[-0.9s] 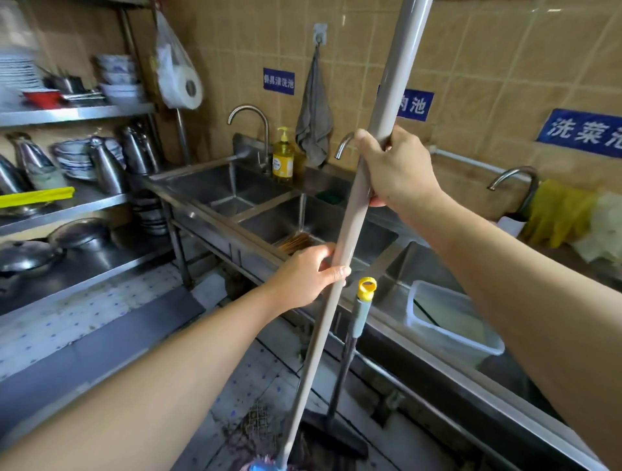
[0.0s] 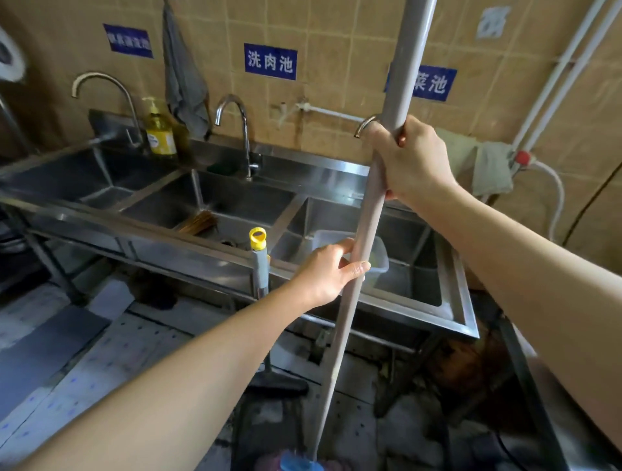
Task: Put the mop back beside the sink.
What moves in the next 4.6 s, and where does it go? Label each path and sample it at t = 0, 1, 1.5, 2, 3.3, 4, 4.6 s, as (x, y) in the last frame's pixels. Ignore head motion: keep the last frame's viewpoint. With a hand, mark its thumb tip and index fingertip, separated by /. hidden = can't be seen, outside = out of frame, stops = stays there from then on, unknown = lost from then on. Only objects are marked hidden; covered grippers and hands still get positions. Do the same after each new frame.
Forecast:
mop with blue grip and dark red head: (367, 228) (428, 257) (407, 282) (398, 300) (396, 313) (402, 323) (421, 318)
left hand: (369, 259)/(365, 260) (419, 298)/(413, 293) (397, 327)/(393, 328) (388, 339)/(382, 340) (367, 339)/(352, 329) (311, 332)/(293, 323) (384, 342)/(366, 332)
right hand: (366, 118)/(378, 142) (434, 208)/(438, 216) (406, 254)/(412, 261) (398, 275)/(402, 279) (394, 296)/(406, 286) (386, 309)/(416, 293) (416, 302)/(441, 290)

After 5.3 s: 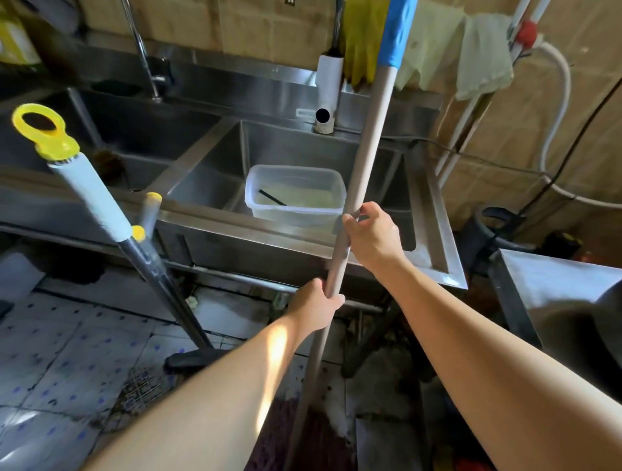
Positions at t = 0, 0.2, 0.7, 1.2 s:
mop with blue grip and dark red head: (341, 254) (316, 247) (301, 250) (306, 259)
left hand: (341, 293)/(329, 294) (313, 286)/(308, 284) (302, 280)/(298, 280) (309, 286)/(301, 285)
right hand: (349, 211)/(352, 215) (322, 201)/(324, 207) (305, 197)/(307, 202) (312, 206)/(317, 209)

